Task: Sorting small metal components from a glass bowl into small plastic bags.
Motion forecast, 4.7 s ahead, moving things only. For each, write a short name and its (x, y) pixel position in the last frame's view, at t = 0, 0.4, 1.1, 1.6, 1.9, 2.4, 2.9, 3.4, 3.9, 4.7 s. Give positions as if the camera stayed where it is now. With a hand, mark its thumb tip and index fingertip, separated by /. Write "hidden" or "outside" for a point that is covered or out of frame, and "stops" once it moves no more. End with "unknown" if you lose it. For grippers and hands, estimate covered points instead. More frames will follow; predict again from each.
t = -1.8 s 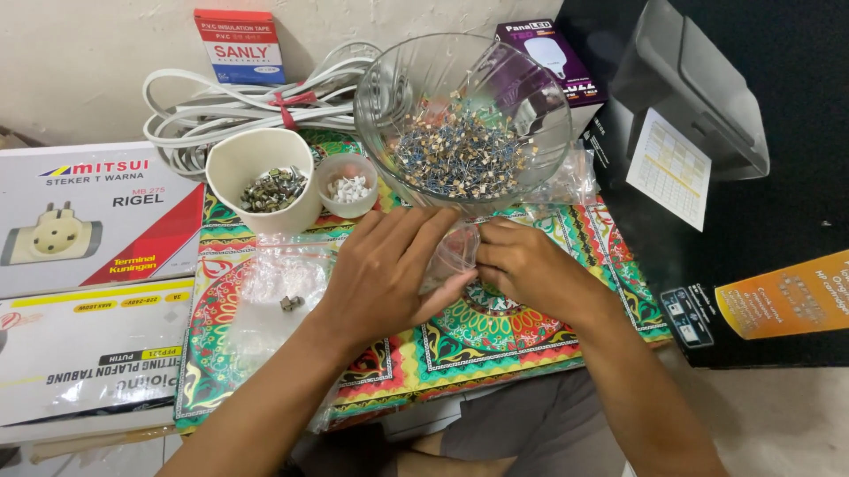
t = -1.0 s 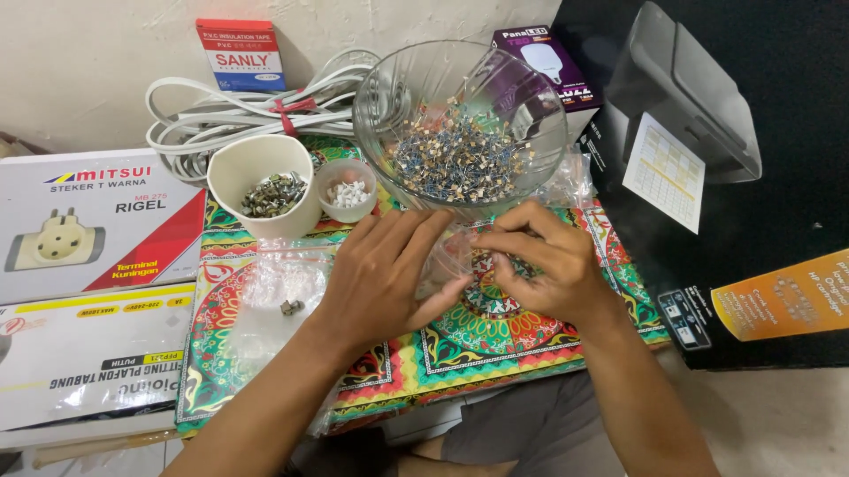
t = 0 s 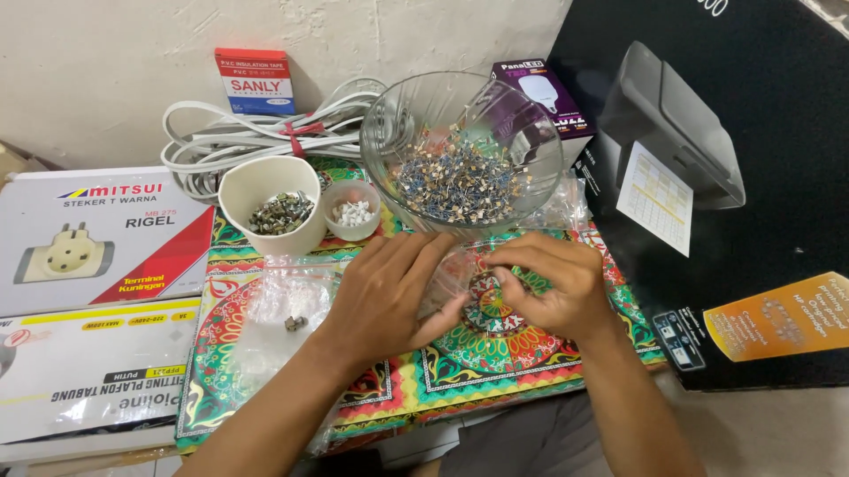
left hand: (466, 295)/(457, 239) (465, 293)/(457, 237) (470, 294)/(459, 234) (485, 310)/(467, 242) (482, 308)/(465, 238) (472, 296)/(458, 230) (473, 295)/(457, 231) (474, 295)/(457, 231) (481, 305)/(464, 240) (479, 301)/(462, 238)
right hand: (496, 267)/(484, 262) (472, 294)/(469, 289) (505, 262)/(488, 264) (512, 240)/(514, 235) (506, 269)/(499, 263) (455, 315)/(460, 300) (476, 284)/(475, 288) (504, 258)/(500, 239) (526, 247)/(546, 227) (481, 289)/(469, 283)

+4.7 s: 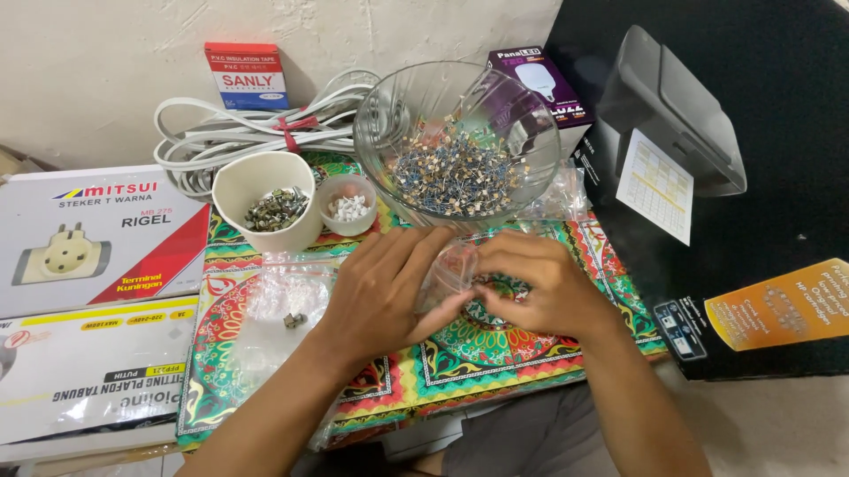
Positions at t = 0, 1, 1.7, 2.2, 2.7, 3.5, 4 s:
right hand: (477, 282)/(465, 276) (483, 276)/(469, 276) (507, 242)/(509, 241) (489, 276)/(492, 258) (474, 301)/(465, 279) (479, 292)/(473, 286) (477, 296)/(468, 286)

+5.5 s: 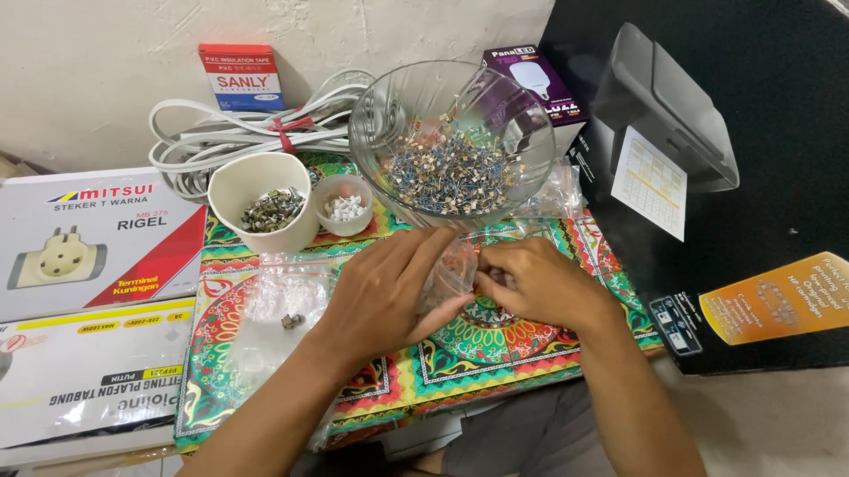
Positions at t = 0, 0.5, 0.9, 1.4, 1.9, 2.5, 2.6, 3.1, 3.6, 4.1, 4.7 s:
right hand: (482, 277)/(481, 285) (479, 285)/(463, 284) (476, 287)/(468, 280) (489, 257)/(485, 252) (497, 251)/(486, 258) (486, 269)/(473, 262) (478, 281)/(468, 277) (496, 265)/(482, 263) (479, 287)/(470, 285) (475, 282)/(470, 283) (503, 252)/(506, 248)

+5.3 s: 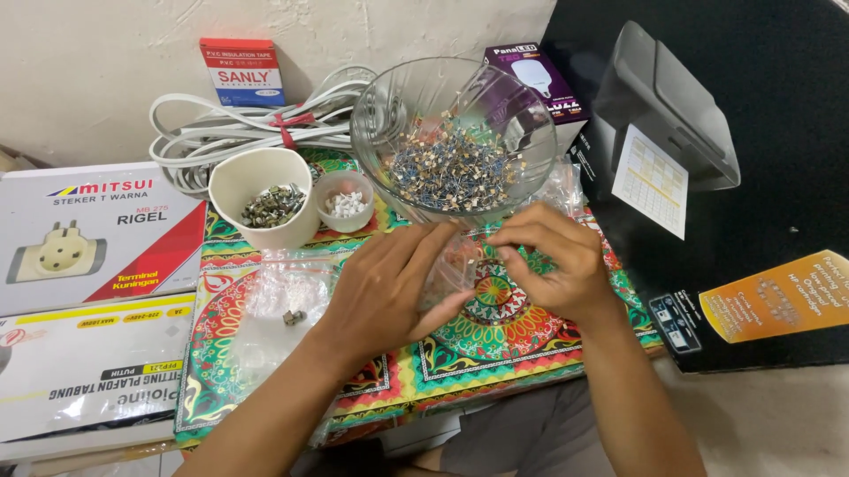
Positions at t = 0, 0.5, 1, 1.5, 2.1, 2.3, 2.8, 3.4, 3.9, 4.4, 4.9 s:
right hand: (497, 246)/(486, 241) (477, 277)/(464, 269) (482, 309)/(475, 301) (498, 247)/(495, 240) (507, 272)/(485, 266) (516, 308)/(474, 277) (473, 274)/(463, 263) (468, 272)/(465, 274) (485, 263)/(476, 268) (485, 272)/(476, 262) (481, 292)/(473, 288)

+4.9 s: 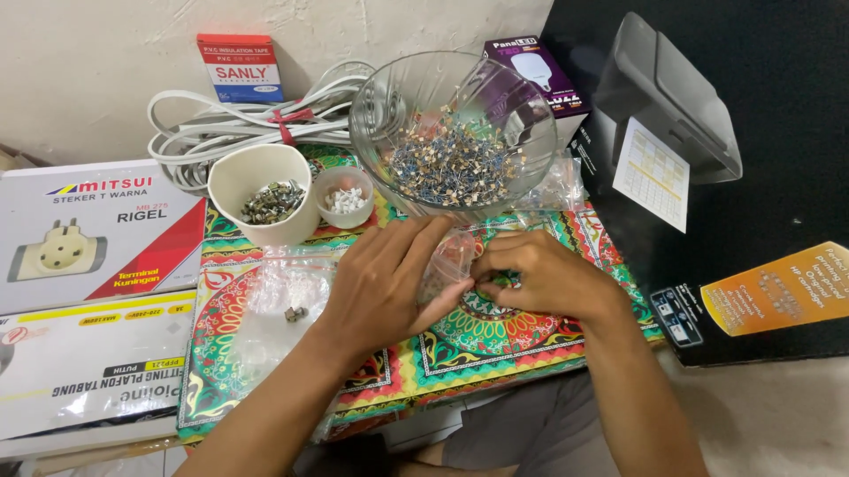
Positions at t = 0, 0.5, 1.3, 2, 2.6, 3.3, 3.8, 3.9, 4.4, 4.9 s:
small clear zip bag: (447, 261) (448, 268) (450, 271) (563, 199) (563, 191) stops
tangled clump of small wire components: hidden hidden hidden hidden hidden hidden hidden hidden (445, 136) (501, 76)
left hand: (471, 281)/(456, 220) (476, 290)/(461, 222) (474, 289)/(460, 227) (478, 274)/(479, 220) (478, 272)/(477, 245) (458, 257)/(467, 236) (428, 216)/(408, 183) (461, 210)/(419, 174) (489, 228)/(451, 170) (492, 223)/(443, 185)
right hand: (482, 288)/(473, 284) (495, 256)/(501, 254) (486, 291)/(452, 269) (578, 185)/(572, 192) (592, 189)/(533, 161) (537, 264)/(530, 249) (513, 155)/(501, 136) (482, 144)/(477, 101) (465, 133)/(450, 125) (505, 45)/(510, 39)

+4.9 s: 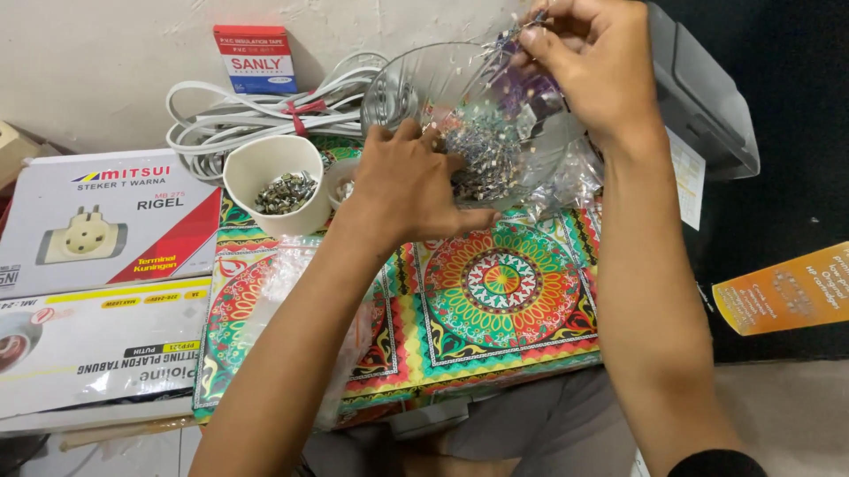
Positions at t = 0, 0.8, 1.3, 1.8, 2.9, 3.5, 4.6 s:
tangled clump of small wire components: (515, 66) (598, 233) (584, 242) (578, 242) (582, 241) (575, 243) (575, 243)
left hand: (502, 215)/(454, 176) (502, 219)/(461, 122) (480, 269)/(479, 264) (430, 264)/(439, 259) (448, 280)/(458, 270) (492, 257)/(469, 254) (527, 207)/(466, 163)
right hand: (520, 35)/(525, 28) (605, 226)/(592, 214) (606, 242)/(595, 232) (603, 238)/(592, 245) (595, 248)/(583, 232) (486, 147)/(478, 104) (498, 89)/(494, 94)

